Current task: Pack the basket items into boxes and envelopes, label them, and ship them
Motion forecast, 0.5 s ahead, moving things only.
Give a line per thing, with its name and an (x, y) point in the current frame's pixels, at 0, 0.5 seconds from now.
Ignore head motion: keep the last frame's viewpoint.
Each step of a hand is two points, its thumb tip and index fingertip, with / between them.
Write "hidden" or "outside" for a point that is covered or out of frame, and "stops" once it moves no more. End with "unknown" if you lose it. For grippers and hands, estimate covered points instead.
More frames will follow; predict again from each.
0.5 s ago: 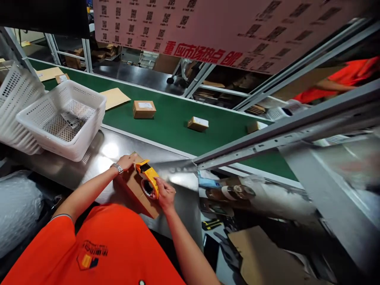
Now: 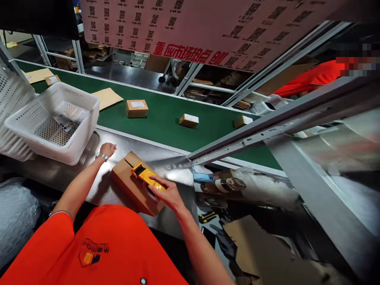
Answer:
left hand: (117, 148)/(118, 154) (123, 161)/(117, 163)

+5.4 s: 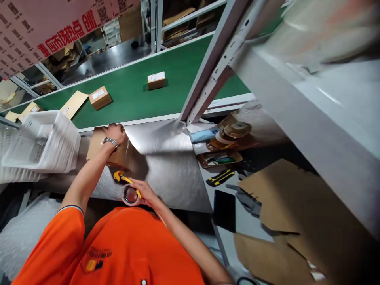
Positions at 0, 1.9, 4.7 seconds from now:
brown cardboard box: (110, 147) (85, 165) outside
yellow tape dispenser: (129, 191) (174, 155) (174, 155)
left hand: (123, 129)/(122, 129) (109, 168)/(112, 164) outside
right hand: (130, 182)/(126, 179) (112, 137)/(120, 134) outside

